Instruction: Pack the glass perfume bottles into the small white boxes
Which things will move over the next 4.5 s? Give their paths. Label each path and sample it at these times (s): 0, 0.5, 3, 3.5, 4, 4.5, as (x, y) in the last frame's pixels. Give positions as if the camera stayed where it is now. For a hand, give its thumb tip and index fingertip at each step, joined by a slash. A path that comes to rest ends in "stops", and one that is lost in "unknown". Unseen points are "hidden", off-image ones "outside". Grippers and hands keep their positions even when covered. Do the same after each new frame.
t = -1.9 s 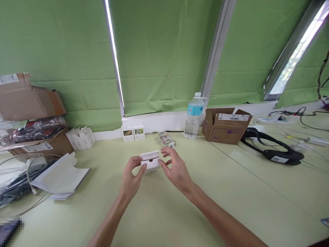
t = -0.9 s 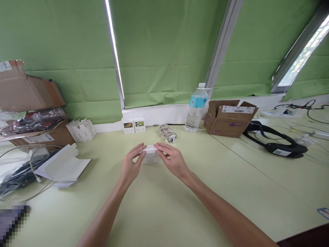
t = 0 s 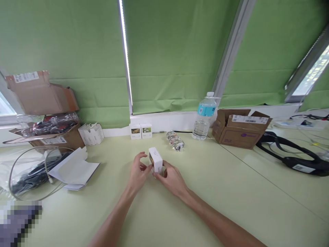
small white box with yellow picture: (156, 161) (146, 160) (135, 134) stops
small white box with green flower picture: (135, 132) (135, 132) (135, 149) (146, 155) (147, 152) (147, 152)
white cardboard insert: (73, 169) (73, 169) (73, 169) (73, 169) (73, 169) (69, 162)
left hand: (152, 165)/(149, 157) (133, 156)/(136, 156) (134, 158)/(134, 151) (140, 161)/(141, 155) (125, 151)/(127, 151) (60, 164)/(57, 162)
right hand: (156, 174)/(156, 165) (151, 164)/(151, 157) (126, 157)/(125, 151) (147, 169)/(154, 179) (143, 177)/(152, 185) (143, 177)/(153, 184)

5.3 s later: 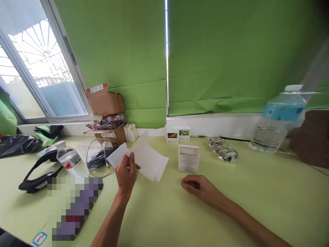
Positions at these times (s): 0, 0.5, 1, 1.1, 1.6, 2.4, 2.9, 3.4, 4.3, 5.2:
small white box with green flower picture: (189, 160) (189, 160) (189, 160) (189, 160) (189, 160) (194, 169) (195, 168) (195, 168) (194, 165) (183, 157)
white cardboard insert: (142, 158) (175, 162) (169, 169) (171, 171) (181, 176) (195, 144) (193, 149) (192, 152) hidden hidden
left hand: (134, 156)/(134, 159) (169, 176)/(169, 163) (165, 165)/(163, 163) (169, 168)/(169, 168) (173, 174)/(174, 171) (190, 163)/(185, 155) (191, 163)/(185, 155) (191, 163)/(183, 154) (191, 174)/(190, 165) (182, 164)/(174, 155)
right hand: (184, 184)/(184, 189) (189, 173)/(181, 168) (190, 175)/(182, 173) (190, 175)/(182, 172) (192, 173)/(189, 172) (206, 144)/(202, 143) (203, 149)/(200, 139) (205, 146)/(202, 146) (229, 140)/(222, 141) (235, 159)/(233, 152)

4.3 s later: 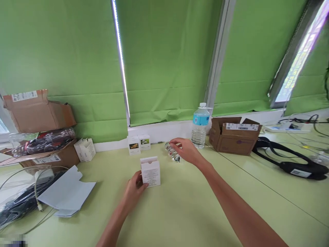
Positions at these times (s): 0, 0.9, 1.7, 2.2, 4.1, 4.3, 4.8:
small white box with green flower picture: (151, 173) (143, 167) stops
glass perfume bottle: (175, 156) (179, 157) (178, 166) (160, 179) (156, 182) stops
left hand: (148, 184)/(148, 173) (140, 176)/(134, 167) (155, 187)/(155, 190) (154, 185)/(150, 174) (155, 187)/(153, 181) stops
right hand: (172, 145)/(169, 146) (181, 158)/(179, 153) (181, 168)/(179, 163) (165, 181)/(161, 173) (158, 174)/(156, 178) (157, 173)/(158, 179) (155, 175)/(158, 176)

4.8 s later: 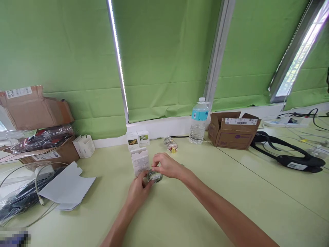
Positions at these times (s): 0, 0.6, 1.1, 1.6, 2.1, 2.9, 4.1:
small clear perfume cap: (183, 166) (183, 166) (183, 166) (183, 166) (182, 164) (155, 166) hidden
right hand: (153, 169)/(156, 171) (152, 170)/(154, 171) (152, 170)/(153, 172) (154, 167)/(151, 169) (183, 170)/(180, 163) (155, 167)/(152, 166) (153, 169)/(151, 162)

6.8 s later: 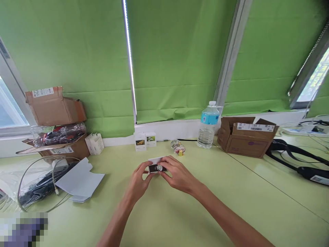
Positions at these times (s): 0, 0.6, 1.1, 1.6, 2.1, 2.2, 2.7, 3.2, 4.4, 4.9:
left hand: (153, 173)/(154, 164) (153, 173)/(154, 164) (152, 172)/(153, 164) (148, 169)/(147, 161) (149, 168)/(151, 164) (148, 165)/(150, 165) (148, 165)/(148, 162) (150, 167)/(150, 162) stops
right hand: (161, 173)/(157, 168) (161, 174)/(157, 168) (160, 173)/(156, 168) (162, 170)/(156, 162) (161, 172)/(155, 160) (164, 167)/(156, 159) (162, 168)/(159, 153) (163, 165)/(158, 161) stops

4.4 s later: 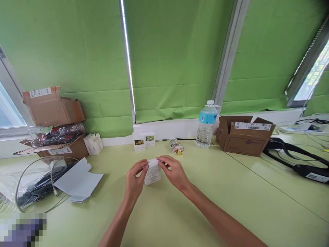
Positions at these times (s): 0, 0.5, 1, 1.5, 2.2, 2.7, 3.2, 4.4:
small white box with green flower picture: (153, 173) (153, 172) (153, 173) (151, 171) (147, 171) (151, 167) (158, 147) (145, 141)
left hand: (148, 167)/(150, 164) (148, 168)/(150, 163) (149, 170)/(151, 166) (150, 170)/(146, 162) (145, 178)/(144, 164) (144, 173)/(143, 166) (143, 171)/(143, 170) (138, 164)/(139, 169)
right hand: (161, 162)/(156, 160) (161, 162)/(157, 160) (160, 166)/(157, 164) (157, 176)/(157, 159) (152, 183)/(150, 174) (158, 173)/(157, 165) (162, 151)/(162, 148) (153, 167)/(151, 166)

